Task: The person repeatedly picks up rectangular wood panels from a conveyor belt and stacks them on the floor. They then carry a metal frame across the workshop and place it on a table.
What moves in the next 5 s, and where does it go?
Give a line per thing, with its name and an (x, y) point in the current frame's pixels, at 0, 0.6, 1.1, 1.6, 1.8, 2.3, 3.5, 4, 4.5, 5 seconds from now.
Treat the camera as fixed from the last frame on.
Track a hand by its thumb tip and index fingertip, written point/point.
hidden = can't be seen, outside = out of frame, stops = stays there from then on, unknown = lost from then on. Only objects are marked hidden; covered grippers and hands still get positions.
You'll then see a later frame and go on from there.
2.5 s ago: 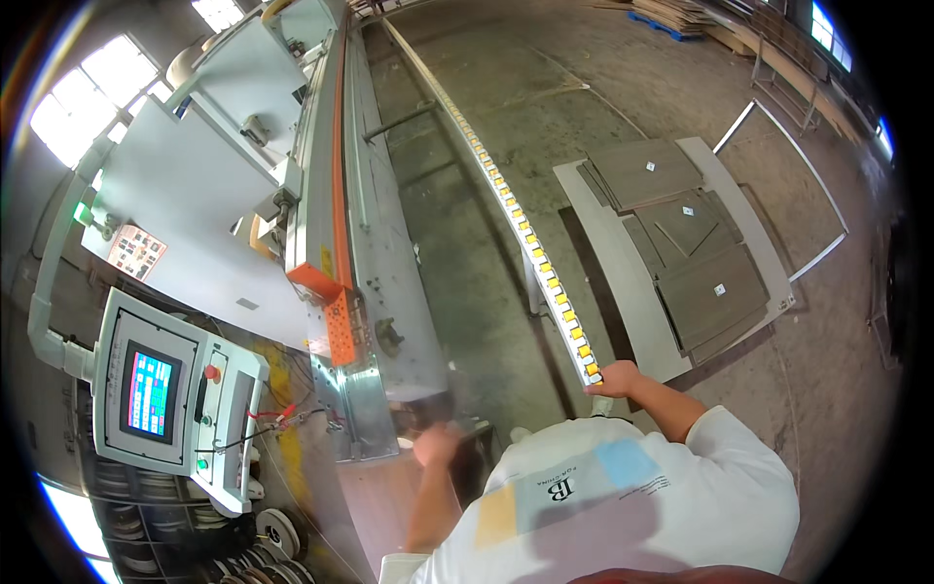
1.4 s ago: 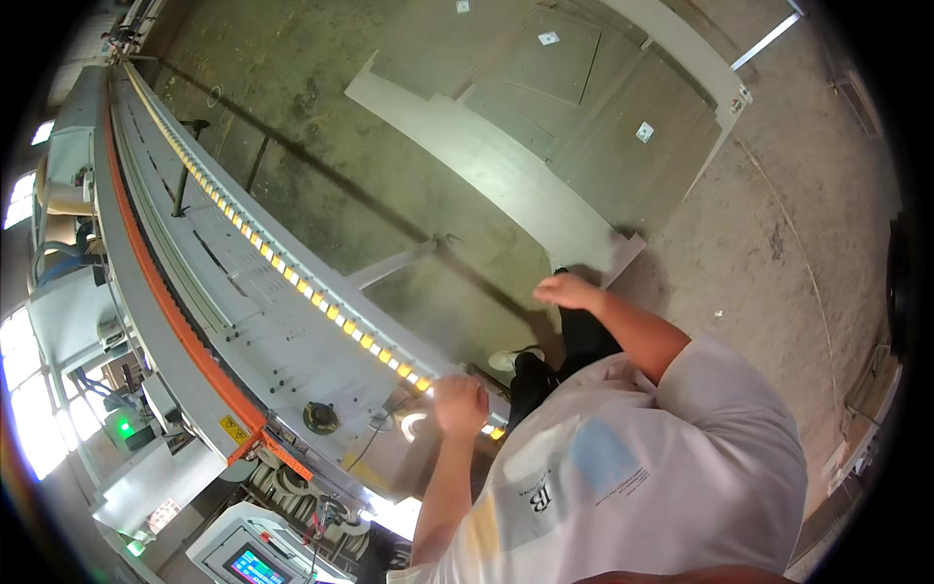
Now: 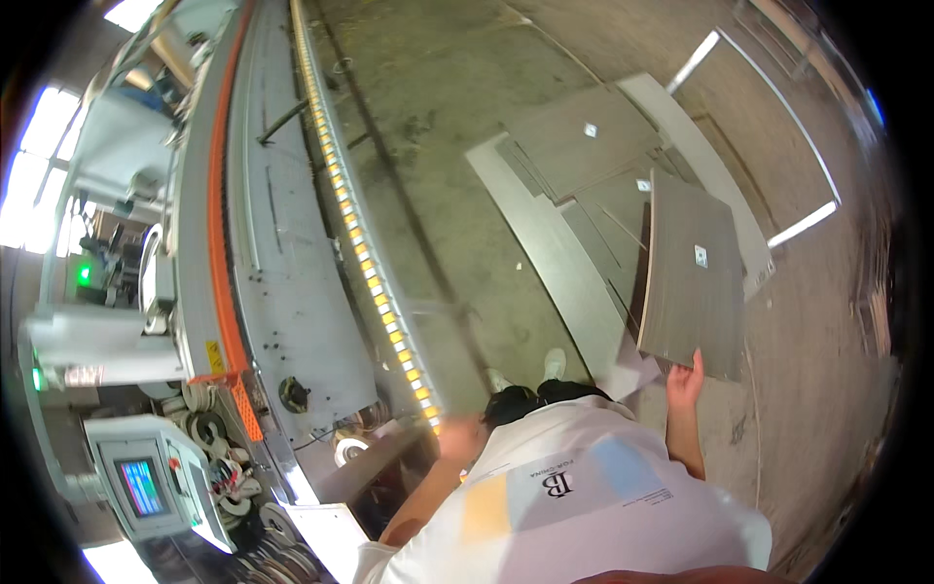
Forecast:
grey-brown rectangular labeled panel: (692, 270) (400, 298) (365, 394) (341, 417) (335, 420) (317, 383) (256, 79) stops
grey-brown squarish labeled panel: hidden (426, 390) (426, 390) (426, 390) (426, 390) (426, 390) (678, 261) (692, 254) (708, 261) (532, 244)
long support rail with yellow rollers: (343, 197) (312, 141) stops
left hand: (482, 427)/(480, 420) (379, 368)/(390, 348) (376, 444)/(371, 430) (388, 452)/(380, 465) (379, 455)/(368, 468) (353, 421)/(345, 430) (384, 354)/(364, 367) (383, 355)/(357, 366) (396, 357)/(375, 363) (474, 313)/(482, 314)
right hand: (698, 353)/(693, 345) (534, 311)/(518, 293) (467, 372)/(476, 363) (427, 397)/(436, 386) (422, 404)/(428, 395) (513, 337)/(518, 337) (639, 333)/(628, 333) (667, 346)/(657, 342) (698, 347)/(694, 340) (633, 317)/(622, 299)

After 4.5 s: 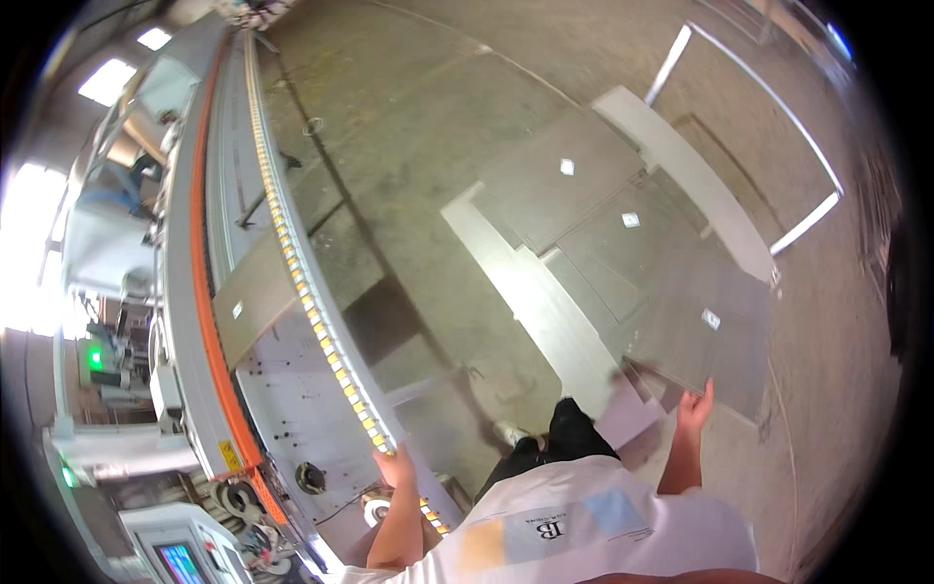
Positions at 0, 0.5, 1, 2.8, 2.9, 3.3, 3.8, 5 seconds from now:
grey-brown squarish labeled panel: (703, 318) (478, 411) (328, 504) (310, 455) (306, 457) (298, 400) stops
plain grey-brown wood panel: hidden hidden hidden (672, 336) (672, 336) (672, 336) (675, 323) (703, 343)
left hand: (400, 444)/(382, 450) (460, 413)/(472, 407) (401, 512)/(415, 507) (353, 498)/(361, 484) (349, 496)/(357, 482) (397, 457)/(395, 458) (392, 463)/(376, 468) (403, 460)/(375, 455)
right hand: (706, 382)/(702, 374) (627, 389)/(615, 369) (469, 426)/(459, 420) (557, 422)/(560, 426) (560, 421)/(563, 424) (603, 430)/(604, 432) (642, 397)/(639, 400) (711, 417)/(706, 409)

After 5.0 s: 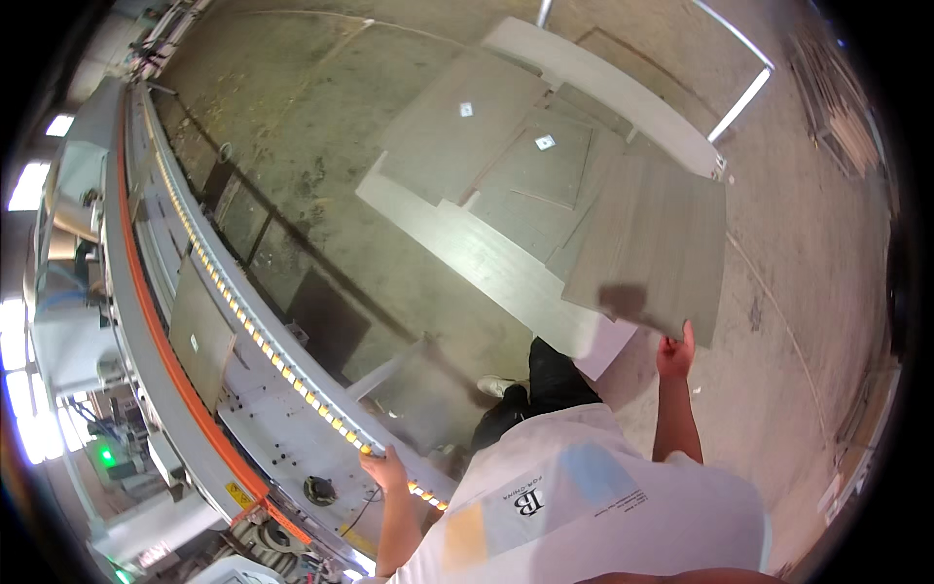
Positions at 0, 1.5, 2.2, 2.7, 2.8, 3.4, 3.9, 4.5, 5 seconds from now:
plain grey-brown wood panel: (651, 245) (371, 526) (342, 495) (308, 450) (301, 443) (191, 325) stops
small narrow labeled panel: (546, 156) (546, 156) (546, 156) (546, 156) (546, 156) (546, 156) (543, 159) (547, 218) (515, 222)
left hand: (388, 446)/(360, 449) (434, 541)/(437, 527) (390, 514)/(393, 498) (346, 486)/(349, 469) (342, 476)/(350, 462) (363, 435)/(357, 447) (357, 447)/(346, 464) (357, 444)/(348, 461) (364, 435)/(346, 450)
right hand: (687, 320)/(678, 314) (388, 474)/(397, 469) (505, 356)/(509, 354) (536, 366)/(538, 367) (548, 362)/(549, 364) (560, 287)/(564, 294) (581, 195)/(593, 201) (576, 263)/(584, 272) (547, 242)/(548, 249)

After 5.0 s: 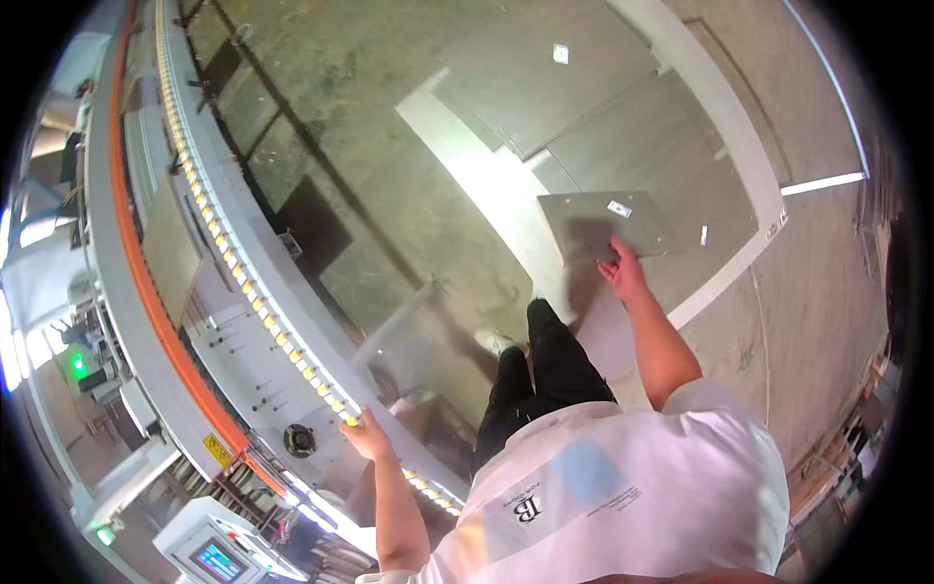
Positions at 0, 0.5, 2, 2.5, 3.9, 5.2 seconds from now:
small narrow labeled panel: (606, 225) (383, 401) (286, 464) (265, 437) hidden (120, 306)
grey-brown oblong labeled panel: (552, 63) (552, 63) (552, 63) (552, 63) (553, 77) (501, 225)
left hand: (363, 408)/(341, 419) (424, 413)/(440, 398) (315, 463)/(314, 452) (289, 434)/(296, 422) (332, 382)/(311, 390) (396, 375)/(401, 357)
right hand: (614, 240)/(609, 244) (449, 373)/(449, 370) (536, 369)/(541, 364) (567, 357)/(569, 358) (526, 138)/(539, 151) (654, 313)/(652, 291)

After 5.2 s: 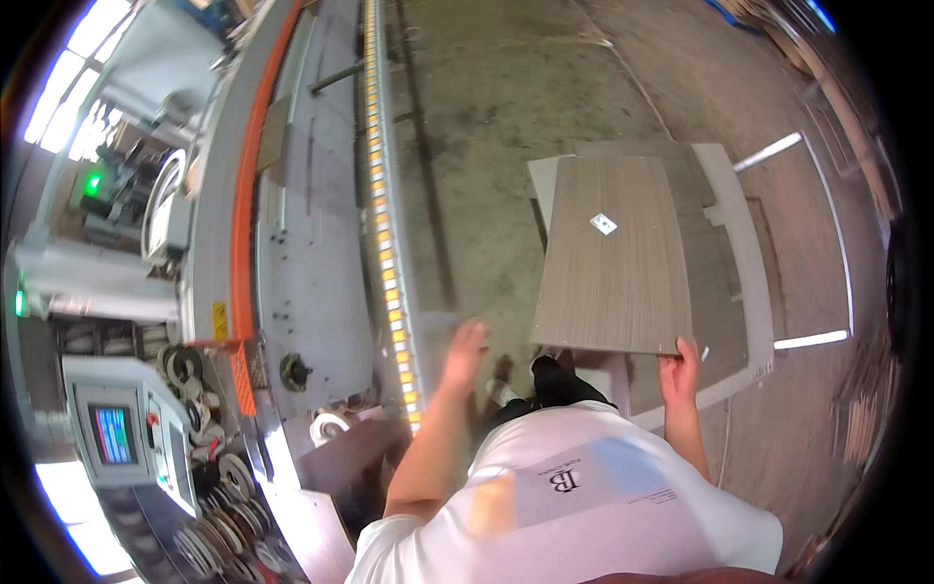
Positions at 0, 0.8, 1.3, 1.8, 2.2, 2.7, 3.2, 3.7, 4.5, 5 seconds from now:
grey-brown oblong labeled panel: (613, 248) (360, 419) (323, 442) (321, 394) (328, 337) (308, 107) stops
wide grey-brown labeled panel: hidden (644, 190) (644, 190) (644, 190) (644, 190) (644, 190) (641, 189) (648, 212) (643, 231) (515, 301)
left hand: (479, 327)/(479, 322) (382, 458)/(391, 456) (367, 461)/(360, 457) (354, 425)/(345, 423) (335, 382)/(334, 381) (398, 350)/(380, 353) (394, 360)/(370, 361) (397, 356)/(371, 360) (417, 342)/(389, 330) (425, 348)/(434, 345)
right hand: (682, 340)/(681, 330) (490, 387)/(477, 374) (478, 351)/(476, 352) (577, 367)/(577, 367) (579, 370)/(577, 373) (598, 338)/(594, 341) (610, 248)/(606, 255) (618, 280)/(615, 288) (666, 295)/(663, 289) (637, 397)/(626, 374)

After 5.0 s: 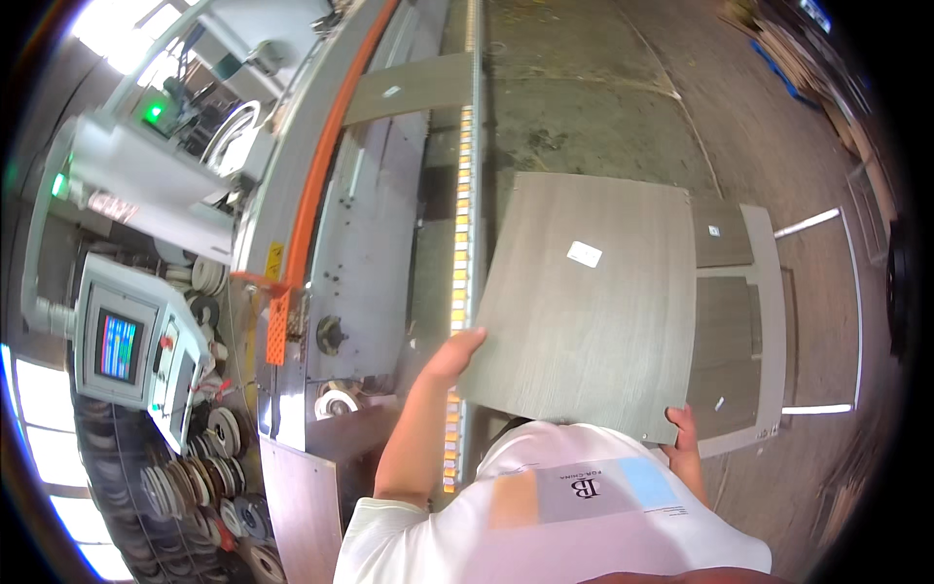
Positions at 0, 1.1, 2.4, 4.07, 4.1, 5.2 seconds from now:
wide grey-brown labeled panel: (584, 296) (357, 422) (383, 282) (426, 144) stops
plain grey woodgrain panel: (724, 314) (724, 314) (724, 314) (700, 311) (705, 309) (568, 306)
left hand: (482, 332)/(486, 333) (393, 476)/(402, 470) (404, 357)/(424, 358) (444, 326)/(413, 331) (446, 325)/(415, 331) (468, 354)/(486, 356)
right hand: (670, 409)/(661, 388) (496, 345)/(492, 346) (614, 405)/(611, 409) (636, 366)/(632, 371) (640, 367)/(637, 372) (644, 405)/(634, 386)

